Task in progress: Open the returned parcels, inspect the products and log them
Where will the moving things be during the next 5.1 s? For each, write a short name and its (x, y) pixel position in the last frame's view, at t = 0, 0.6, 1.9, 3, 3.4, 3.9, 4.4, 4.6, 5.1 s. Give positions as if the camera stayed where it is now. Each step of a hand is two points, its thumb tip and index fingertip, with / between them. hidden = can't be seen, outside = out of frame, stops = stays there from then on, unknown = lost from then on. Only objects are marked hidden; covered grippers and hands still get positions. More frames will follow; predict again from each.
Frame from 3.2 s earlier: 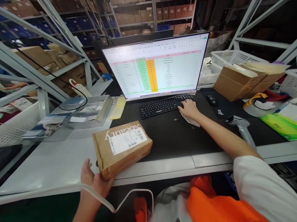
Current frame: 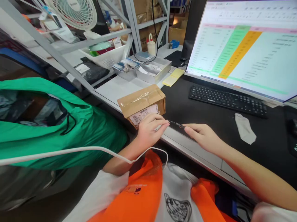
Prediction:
brown cardboard parcel with shipping label: (142, 105) (145, 106) (143, 106) (181, 107) (181, 107) (181, 107) (176, 110) (158, 106) (161, 107)
black utility knife: (178, 126) (192, 127) (200, 126) (198, 131) (197, 134) (196, 132) (229, 120) (221, 122) (169, 119)
left hand: (167, 123)/(168, 124) (132, 110)/(133, 111) (133, 111)/(125, 103) (189, 125)/(188, 116) (188, 126)/(187, 118) (187, 126)/(187, 117) (178, 129)/(176, 121) (141, 118)/(146, 113) (160, 129)/(136, 111)
right hand: (184, 128)/(178, 128) (198, 131)/(194, 130) (203, 128)/(199, 129) (207, 136)/(203, 132) (206, 138)/(204, 133) (204, 136)/(203, 131) (231, 124)/(230, 122) (225, 128)/(223, 126) (173, 120)/(173, 118)

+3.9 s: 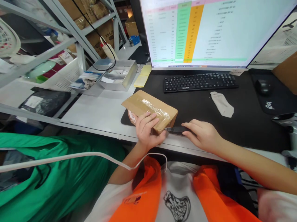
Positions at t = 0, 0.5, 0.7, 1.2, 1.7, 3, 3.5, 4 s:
brown cardboard parcel with shipping label: (150, 112) (147, 116) (127, 119) (131, 119) (153, 121) (149, 120) (149, 121) (152, 121)
black utility knife: (177, 129) (206, 104) (199, 109) (141, 130) (171, 111) (151, 122) (158, 113) hidden
left hand: (165, 129)/(159, 121) (156, 136)/(150, 128) (111, 141)/(115, 132) (142, 139)/(101, 135) (154, 143)/(130, 130) (136, 123)/(135, 113) (136, 123)/(135, 113) (145, 117)/(143, 105)
right hand: (184, 133)/(182, 127) (208, 107)/(207, 105) (203, 114)/(202, 111) (145, 130)/(147, 126) (177, 109)/(178, 108) (157, 127)/(161, 121) (163, 113)/(169, 113) unknown

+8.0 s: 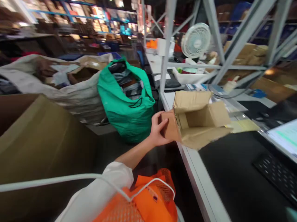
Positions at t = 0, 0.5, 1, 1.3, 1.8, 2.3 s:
light blue product box: hidden hidden (253, 211) outside (271, 162) (284, 171)

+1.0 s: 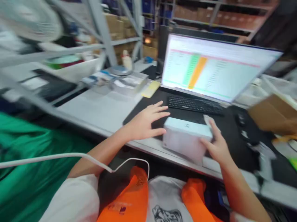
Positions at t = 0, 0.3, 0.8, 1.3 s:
gray handheld barcode scanner: (265, 158) (265, 158) outside (240, 154)
light blue product box: (187, 138) (201, 136) (181, 105) (186, 105)
left hand: (164, 128)/(168, 115) (198, 135)/(203, 118) (176, 102)/(176, 104) (186, 112)/(177, 105)
right hand: (205, 139)/(211, 124) (256, 145)/(264, 128) (285, 172)/(294, 180) (227, 156)/(232, 164)

